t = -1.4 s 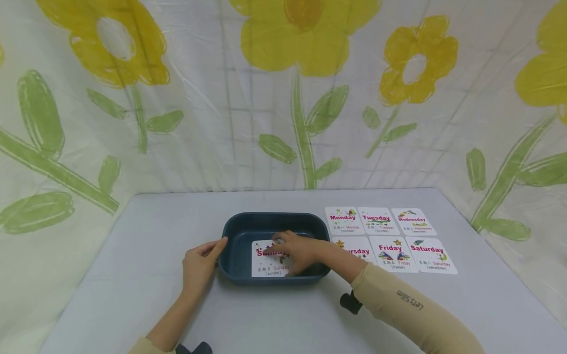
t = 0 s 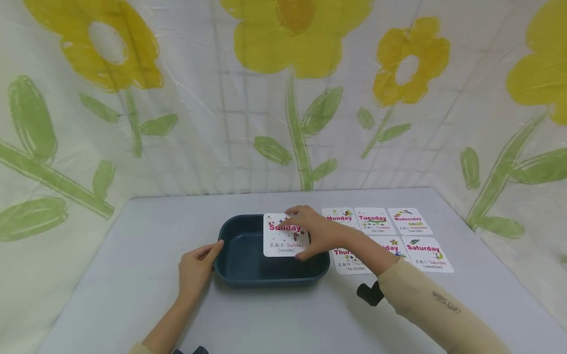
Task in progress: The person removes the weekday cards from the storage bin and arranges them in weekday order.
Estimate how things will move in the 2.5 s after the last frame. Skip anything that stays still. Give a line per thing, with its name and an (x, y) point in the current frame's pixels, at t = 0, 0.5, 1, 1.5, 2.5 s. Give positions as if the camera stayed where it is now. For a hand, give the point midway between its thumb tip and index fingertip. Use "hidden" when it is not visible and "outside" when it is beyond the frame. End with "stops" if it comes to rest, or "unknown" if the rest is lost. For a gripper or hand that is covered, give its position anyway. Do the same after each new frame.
white Sunday card: (286, 235) (317, 234) (355, 244) (363, 280) (366, 298)
right hand: (283, 244) (315, 244) (354, 254) (363, 289) (365, 307)

